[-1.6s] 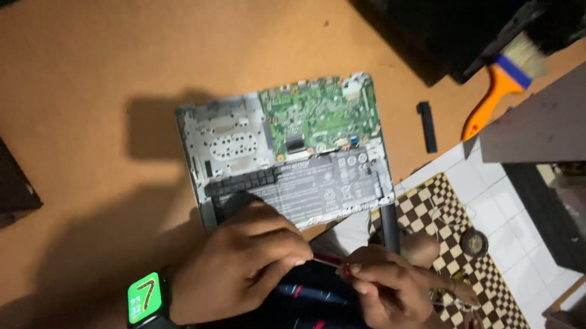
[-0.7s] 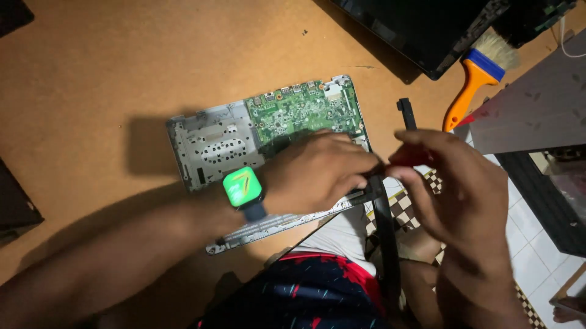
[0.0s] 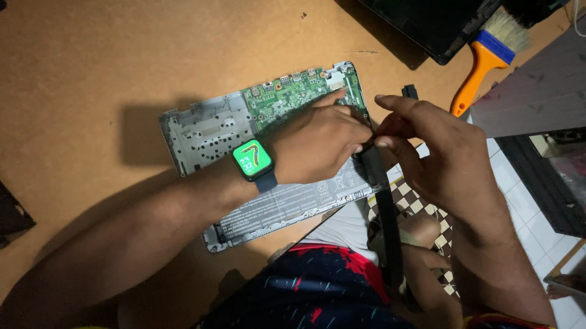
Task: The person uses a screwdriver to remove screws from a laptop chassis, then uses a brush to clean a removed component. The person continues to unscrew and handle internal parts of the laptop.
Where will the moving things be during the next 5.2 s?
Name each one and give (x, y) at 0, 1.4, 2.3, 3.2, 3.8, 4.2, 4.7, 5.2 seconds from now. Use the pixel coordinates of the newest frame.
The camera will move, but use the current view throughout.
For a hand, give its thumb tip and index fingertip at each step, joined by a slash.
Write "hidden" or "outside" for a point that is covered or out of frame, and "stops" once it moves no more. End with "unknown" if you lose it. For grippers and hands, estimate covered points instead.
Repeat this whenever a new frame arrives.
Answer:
red-handled screwdriver: (385, 133) (393, 141) (389, 133) (386, 154) hidden hidden hidden hidden
left hand: (351, 142)/(350, 154) (380, 148)/(384, 142) (382, 154)/(417, 87) (371, 148)/(403, 126) (382, 137)/(420, 113) (327, 158)/(354, 146) (297, 188)/(313, 156) (286, 203)/(309, 169)
right hand: (379, 143)/(382, 99) (396, 158)/(407, 116) (393, 156)/(408, 110) (393, 168)/(388, 135) (377, 203)/(377, 189) (427, 199)/(423, 198) (356, 196)/(360, 190) (340, 180)/(342, 175)

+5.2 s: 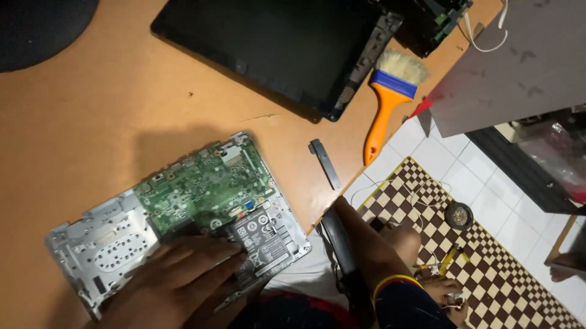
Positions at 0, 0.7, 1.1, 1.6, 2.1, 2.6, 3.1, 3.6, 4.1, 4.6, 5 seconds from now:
red-handled screwdriver: hidden hidden hidden hidden hidden hidden hidden (359, 212) (304, 208) (303, 210) (297, 217)
left hand: (230, 302)/(242, 259) (226, 301)/(236, 260) (234, 298)/(243, 257) (223, 307)/(233, 270) (224, 302)/(232, 266) (223, 304)/(232, 266) (226, 300)/(234, 264) (225, 300)/(236, 266) (223, 305)/(232, 271) (225, 305)/(237, 267) (225, 305)/(236, 267)
right hand: (327, 197)/(327, 190) (357, 174)/(353, 169) (338, 210)/(332, 203) (301, 223)/(288, 212) (355, 185)/(350, 180) (393, 183)/(409, 188) (398, 215)/(395, 200) (368, 214)/(372, 201) (321, 211)/(312, 208) (318, 215)/(312, 209) (311, 224)/(306, 220)

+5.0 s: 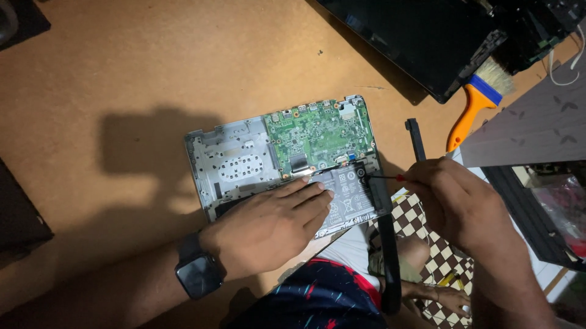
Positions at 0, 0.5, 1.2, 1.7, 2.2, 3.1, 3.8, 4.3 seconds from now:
red-handled screwdriver: (400, 177) (395, 180) (391, 176) (387, 174) (385, 174) (389, 171) (398, 176) (489, 171)
left hand: (306, 233)/(324, 205) (304, 231)/(322, 206) (308, 230)/(322, 204) (311, 231)/(323, 208) (312, 228)/(324, 204) (317, 239)/(324, 210) (315, 237)/(326, 210) (305, 203)/(312, 187)
right hand: (411, 187)/(411, 182) (416, 193)/(407, 183) (391, 189)/(394, 170) (391, 179)/(389, 171) (399, 181)/(388, 169) (398, 181)/(395, 168) (395, 188)/(393, 163) (489, 173)/(486, 173)

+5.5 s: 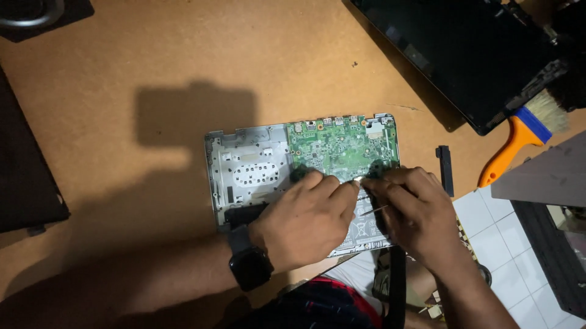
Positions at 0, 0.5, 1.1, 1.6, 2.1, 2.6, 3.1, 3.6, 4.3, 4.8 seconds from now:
red-handled screwdriver: (381, 208) (378, 200) (380, 196) (376, 215) (387, 209) (366, 210) (369, 197) (465, 207) (426, 234) (412, 247)
black plastic strip component: (446, 169) (446, 169) (446, 169) (446, 169) (446, 169) (446, 169) (446, 169) (447, 171) (403, 201) (397, 202)
left hand: (345, 209)/(345, 191) (340, 209)/(339, 203) (334, 198)/(335, 192) (339, 204)/(339, 198) (336, 205)/(337, 199) (343, 178)/(347, 185) (344, 174)/(346, 181) (350, 248)/(359, 211) (355, 243)/(372, 212) (355, 246)/(371, 213)
right hand: (374, 195)/(367, 181) (374, 193)/(369, 179) (379, 188)/(381, 178) (377, 205)/(369, 182) (379, 190)/(375, 178) (360, 190)/(365, 182) (364, 187)/(364, 174) (440, 192)/(459, 180) (408, 227)/(419, 212) (398, 229)/(411, 216)

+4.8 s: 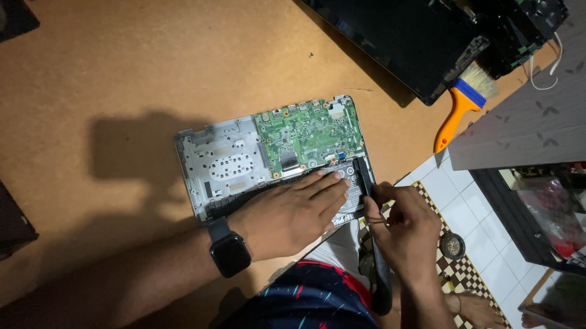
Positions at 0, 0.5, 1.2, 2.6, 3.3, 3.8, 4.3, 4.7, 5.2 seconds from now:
red-handled screwdriver: (383, 220) (394, 225) (389, 218) (389, 222) (396, 216) (395, 183) (391, 179) (389, 183) (382, 179)
black plastic strip component: (363, 179) (364, 185) (366, 181) (368, 182) (375, 181) stops
left hand: (330, 225)/(341, 193) (333, 215)/(344, 198) (340, 241)/(358, 196) (339, 243)/(354, 204) (335, 229)/(342, 194) (334, 229)/(343, 198) (333, 221)/(341, 198) (332, 219)/(340, 199) (330, 217)/(340, 197)
right hand: (369, 205)/(378, 191) (379, 207)/(384, 198) (378, 202)/(380, 188) (378, 203)/(379, 188) (376, 202)/(387, 180) (403, 193)/(398, 181) (401, 192)/(389, 176) (397, 193)/(387, 177) (392, 191)/(389, 176)

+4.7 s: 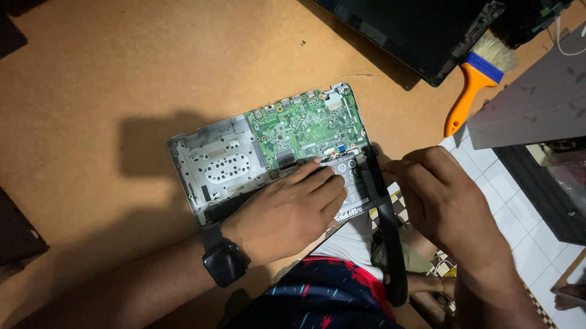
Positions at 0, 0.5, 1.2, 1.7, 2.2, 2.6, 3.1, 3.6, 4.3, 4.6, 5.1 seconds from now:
red-handled screwdriver: (388, 172) (381, 168) hidden hidden hidden (377, 162) (382, 158) (385, 159) (385, 161) (387, 156) (393, 153)
right hand: (397, 182)/(386, 166) (392, 180)/(388, 165) (375, 167)/(402, 164) (388, 174)/(389, 166) (383, 168)/(377, 166) (396, 172)/(377, 153) (384, 163)/(396, 151) (397, 166)/(387, 149) (394, 172)/(386, 160) (376, 169)/(389, 151) (406, 164)/(400, 152)

